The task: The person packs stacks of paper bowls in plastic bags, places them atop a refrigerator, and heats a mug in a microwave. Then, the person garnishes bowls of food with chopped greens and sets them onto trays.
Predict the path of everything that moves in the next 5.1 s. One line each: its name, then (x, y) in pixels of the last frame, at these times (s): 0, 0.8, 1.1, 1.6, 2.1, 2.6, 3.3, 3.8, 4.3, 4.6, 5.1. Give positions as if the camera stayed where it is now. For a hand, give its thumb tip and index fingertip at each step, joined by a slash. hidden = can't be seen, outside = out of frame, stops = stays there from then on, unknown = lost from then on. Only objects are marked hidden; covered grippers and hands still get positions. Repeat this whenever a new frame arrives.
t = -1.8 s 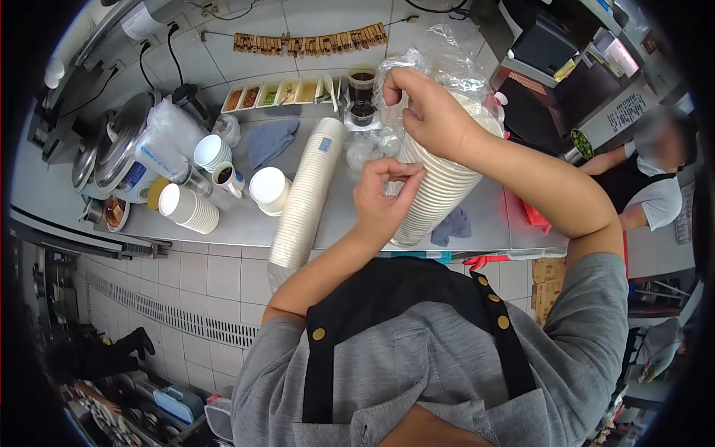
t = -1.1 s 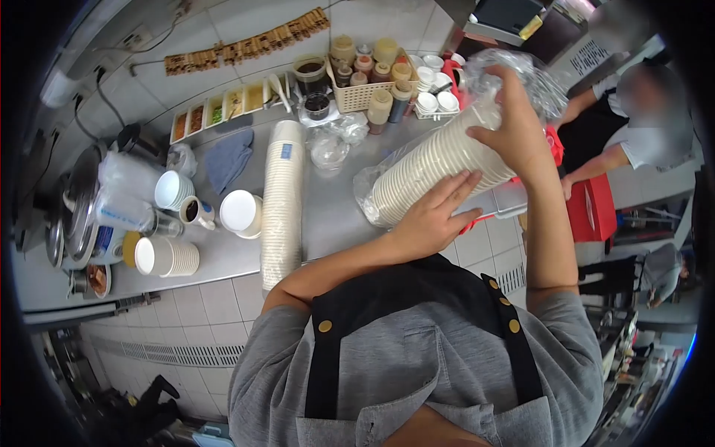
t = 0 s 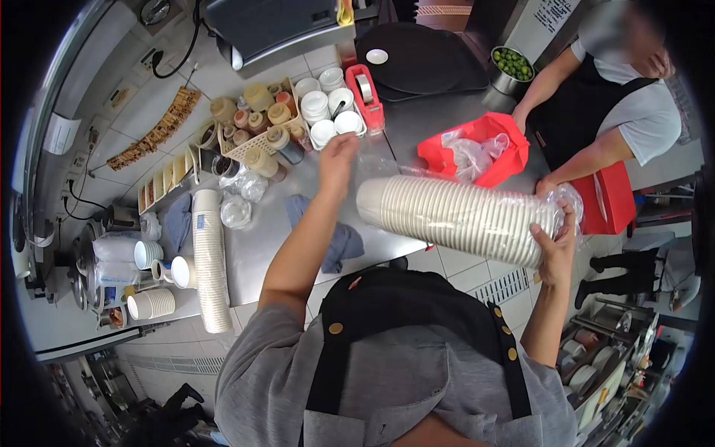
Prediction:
bagged stack of large paper bowls: (460, 219) (459, 233) (459, 235) (467, 234) (459, 222) (427, 201) (430, 203) (407, 210) (418, 201) (406, 192) (388, 224)
left hand: (353, 140)/(352, 135) (374, 91)/(376, 95) (377, 113)/(377, 114) (368, 121)/(361, 122) (478, 200)/(484, 170) (441, 233)/(423, 226) (417, 265)/(439, 252) (356, 106)/(363, 113) (366, 97)/(364, 104) (367, 92)/(373, 95) (373, 99)/(374, 100)
right hand: (534, 226)/(557, 199) (522, 252)/(546, 233) (520, 253)/(542, 232) (521, 251)/(542, 229) (501, 241)/(527, 225) (474, 226)/(503, 218) (481, 229)/(511, 220) (454, 246)/(476, 236) (459, 235)/(477, 212) (431, 255)/(448, 212) (433, 265)/(423, 228)

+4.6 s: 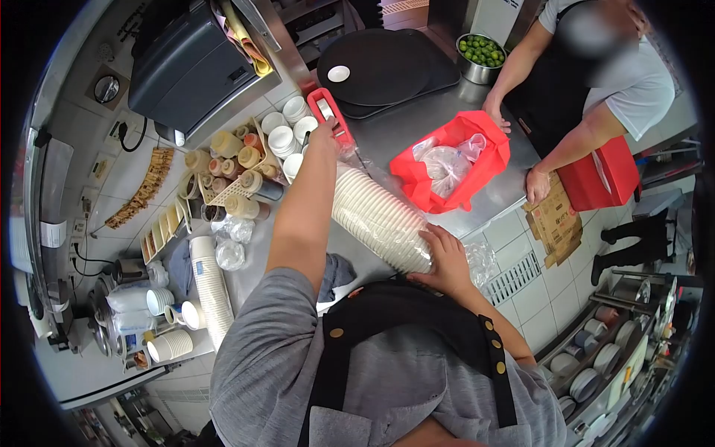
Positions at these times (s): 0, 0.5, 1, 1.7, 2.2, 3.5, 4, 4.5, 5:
bagged stack of large paper bowls: (378, 219) (364, 255) (361, 250) (351, 232) (346, 232) (336, 226) (346, 231) (355, 223) (353, 244)
left hand: (329, 116)/(336, 118) (336, 124)/(338, 124) (342, 140)/(342, 148) (352, 164)/(354, 158) (335, 263)/(298, 260) (360, 253)/(338, 262) (368, 278)/(347, 280) (445, 272)/(420, 222) (432, 203)/(455, 149)
right hand: (413, 279)/(424, 233) (417, 287)/(400, 254) (406, 286)/(395, 249) (379, 280)/(385, 235) (363, 239)/(359, 227) (379, 262)/(361, 254) (384, 261)/(363, 243) (453, 235)/(439, 214) (344, 275)/(309, 173)

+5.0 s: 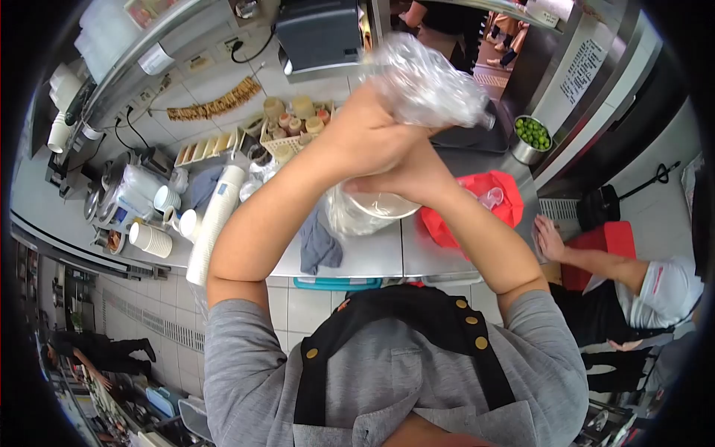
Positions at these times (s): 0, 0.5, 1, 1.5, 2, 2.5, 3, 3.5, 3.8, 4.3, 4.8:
bagged stack of large paper bowls: (366, 203) (371, 221) (370, 250) (400, 194) (380, 182) (384, 174) stops
tall stack of small paper bowls: (151, 240) (151, 240) (151, 240) (151, 240) (151, 240) (154, 241) (158, 256) (212, 219) (232, 223) (258, 227) (253, 222)
left hand: (432, 112)/(449, 92) (320, 76)/(329, 80) (389, 59)/(400, 68) (290, 257)/(279, 243) (175, 246)/(173, 248) (147, 232)/(132, 224) (138, 273)/(146, 269) (181, 240)/(172, 229) (203, 245)/(172, 222) (245, 241)/(231, 211) (178, 217)/(165, 206)
right hand: (356, 190)/(369, 121) (373, 173)/(359, 164) (361, 243)/(342, 216) (418, 106)/(412, 120) (353, 109)/(384, 67) (272, 147)/(277, 147) (214, 186)/(212, 182) (207, 231)/(212, 213) (247, 232)/(265, 202) (244, 251)/(251, 211) (246, 239)/(255, 198)

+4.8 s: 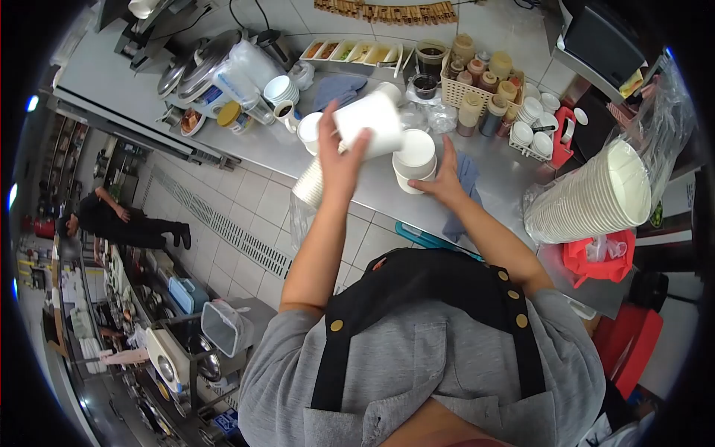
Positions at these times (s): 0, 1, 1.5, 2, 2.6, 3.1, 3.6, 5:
short stack of small paper bowls: (369, 126) (480, 184) (467, 185) (475, 202) (448, 223) (566, 316) (606, 336) hidden
short stack of medium paper bowls: (312, 131) (312, 131) (312, 131) (319, 133) (323, 147) (507, 258) (585, 313) (660, 224)
long plastic sleeve of paper cups: (318, 177) (350, 140) (353, 135) (364, 165) stops
left hand: (369, 130)/(338, 104) (346, 174)/(330, 141) (346, 184)/(324, 150) (327, 134)/(311, 108) (287, 148)/(316, 132) (497, 272)/(502, 223) (577, 334)/(593, 286) (673, 240)/(655, 192)
right hand: (413, 181)/(441, 140) (487, 201)/(492, 187) (473, 199)/(477, 187) (480, 221)/(489, 206) (458, 240)/(457, 230) (539, 338)/(549, 325) (586, 348)/(589, 342) unknown

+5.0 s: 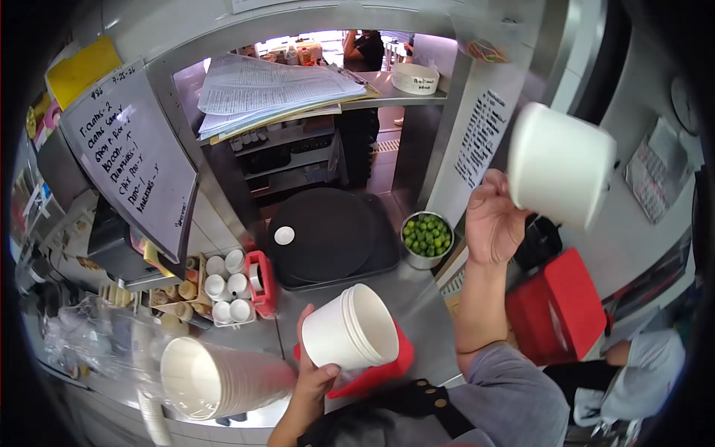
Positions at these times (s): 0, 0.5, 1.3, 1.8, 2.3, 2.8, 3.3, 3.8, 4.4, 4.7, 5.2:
bagged stack of large paper bowls: (223, 378) (223, 378) (223, 378) (223, 378) (223, 378) (223, 378) (219, 384) (222, 435) outside outside (229, 435)
short stack of small paper bowls: (559, 165) (352, 208) (350, 226) stops
short stack of medium paper bowls: (350, 329) (323, 268) (314, 246) (313, 253) stops
left hand: (337, 366)/(308, 306) (314, 284)/(297, 264) (327, 255)/(302, 234) (343, 277)/(324, 256) (331, 404)/(310, 391) outside (178, 418)/(136, 334) (152, 445)/(169, 432) outside outside (110, 431)/(126, 434)
right hand: (527, 210)/(525, 174) (366, 218)/(363, 215) (360, 234)/(366, 235) (358, 267)/(367, 253) (383, 310)/(383, 295) (291, 395)/(290, 371) (162, 400)/(145, 361) (285, 315)/(291, 283) (271, 319)/(267, 286) outside outside/(183, 435)

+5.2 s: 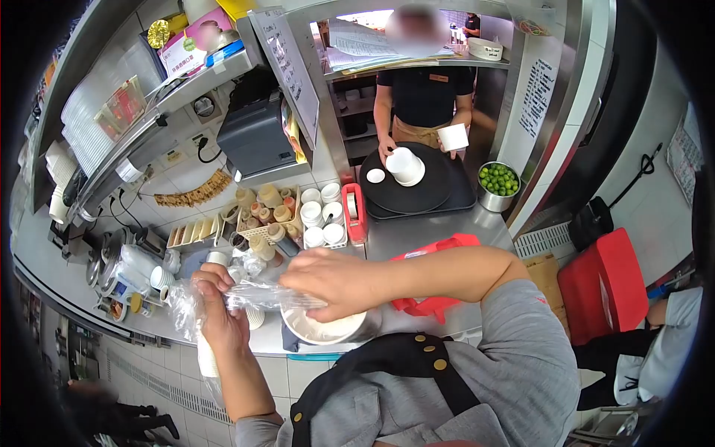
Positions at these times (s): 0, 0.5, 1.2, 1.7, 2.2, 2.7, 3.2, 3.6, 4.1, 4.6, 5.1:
bagged stack of large paper bowls: (326, 315) (325, 306) (236, 354) (280, 393) (294, 376) (299, 293) (321, 288) (332, 280) (326, 268) (319, 268) (321, 305)
left hand: (196, 279)/(216, 286) (200, 268)/(204, 261) (153, 239)/(176, 223) (223, 337)/(234, 321) (291, 347)/(300, 337) (351, 333)/(358, 329) (380, 321)/(388, 316) (378, 308)/(388, 305) (371, 285)/(381, 277) (343, 304)/(345, 300) (303, 307)/(290, 299)
right hand: (312, 312)/(290, 292) (279, 273)/(287, 277) (195, 216)/(196, 225) (246, 287)/(245, 293) (341, 333)/(329, 340) (393, 324)/(376, 325) (419, 313)/(403, 307) (396, 292)/(389, 293) (358, 268)/(364, 266) (335, 259)/(337, 264) (319, 296)/(320, 286)

